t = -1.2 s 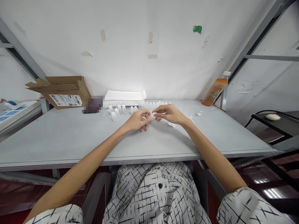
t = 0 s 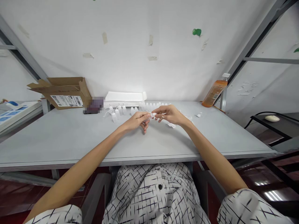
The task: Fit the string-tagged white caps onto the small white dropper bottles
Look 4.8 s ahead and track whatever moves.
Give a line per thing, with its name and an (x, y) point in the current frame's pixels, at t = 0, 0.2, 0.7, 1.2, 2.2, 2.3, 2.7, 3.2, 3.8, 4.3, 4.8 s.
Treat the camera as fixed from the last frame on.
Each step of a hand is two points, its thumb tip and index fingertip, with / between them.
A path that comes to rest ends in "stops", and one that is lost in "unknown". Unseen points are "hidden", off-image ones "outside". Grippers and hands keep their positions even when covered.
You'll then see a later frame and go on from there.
right hand: (154, 116)/(151, 115) (152, 115)/(152, 118) (153, 109)/(158, 119) (152, 116)/(154, 120) (153, 119)/(153, 117) (153, 119)/(154, 117) (151, 116)/(154, 120) (150, 116)/(156, 123) (150, 111)/(157, 121) (149, 112)/(160, 121) (150, 114)/(157, 121)

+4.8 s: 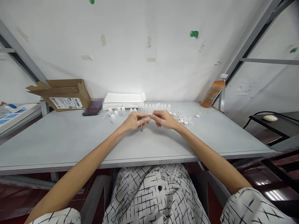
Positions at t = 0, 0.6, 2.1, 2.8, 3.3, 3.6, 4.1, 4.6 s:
left hand: (152, 120)/(153, 120) (151, 119)/(152, 117) (145, 118)/(147, 114) (146, 118)/(148, 114) (145, 119)/(148, 115) (146, 119)/(149, 116) (147, 120)/(150, 117) (147, 117)/(148, 114)
right hand: (149, 115)/(156, 122) (150, 115)/(155, 121) (153, 112)/(155, 113) (153, 114)/(153, 115) (154, 116)/(153, 117) (154, 117)/(153, 118) (154, 118)/(152, 118) (154, 113)/(155, 114)

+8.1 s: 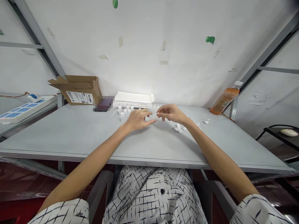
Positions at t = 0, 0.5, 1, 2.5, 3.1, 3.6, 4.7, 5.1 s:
white string tag with tip: hidden hidden (191, 118) (172, 112) (162, 112) (162, 114) (162, 115) (159, 115)
left hand: (156, 120)/(151, 118) (153, 120)/(154, 116) (151, 121)/(150, 122) (156, 122)/(156, 118) (159, 122)/(159, 118) (160, 121)/(159, 121) (156, 121)/(158, 119) (155, 121)/(157, 118)
right hand: (157, 115)/(157, 116) (166, 113)/(167, 115) (190, 118)/(190, 119) (170, 109)/(173, 109) (160, 115)/(161, 117) (160, 115)/(159, 117) (160, 117)/(157, 118) (158, 118)/(157, 118)

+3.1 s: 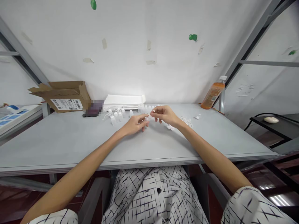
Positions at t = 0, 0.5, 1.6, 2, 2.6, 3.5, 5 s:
small white dropper bottle: (147, 119) (146, 118) (147, 119) (146, 119) (147, 119) (143, 118) (140, 116)
left hand: (150, 122)/(150, 118) (150, 120)/(151, 121) (148, 121)/(150, 119) (147, 121)/(149, 118) (146, 121)/(148, 119) (150, 116)/(148, 118) (146, 112)/(143, 116)

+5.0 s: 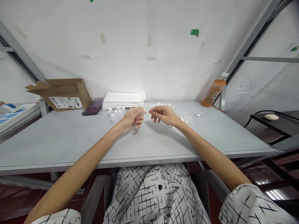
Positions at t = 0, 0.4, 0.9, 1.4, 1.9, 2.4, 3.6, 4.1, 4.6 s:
small white cap: hidden hidden (170, 112) (170, 113) (171, 113) (167, 109) (151, 114) stops
left hand: (147, 110)/(144, 114) (147, 111)/(144, 113) (150, 114)/(147, 115) stops
right hand: (151, 113)/(149, 116) (163, 102)/(162, 106) (174, 110)/(173, 111) (171, 113)/(172, 114) (172, 114)/(172, 116) (167, 108)/(168, 110) (153, 113)/(153, 114) (151, 114)/(151, 116) (150, 116)/(150, 116)

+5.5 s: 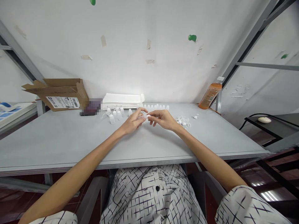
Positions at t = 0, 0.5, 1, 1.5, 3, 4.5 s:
left hand: (146, 119)/(148, 113) (146, 120)/(150, 111) (146, 118)/(149, 111) (148, 119)/(149, 112) (147, 119)/(147, 117) (147, 118)/(148, 125)
right hand: (147, 117)/(146, 120) (149, 112)/(155, 121) (149, 115)/(151, 118) (148, 112)/(155, 123) (148, 117)/(148, 116) (149, 120)/(146, 119)

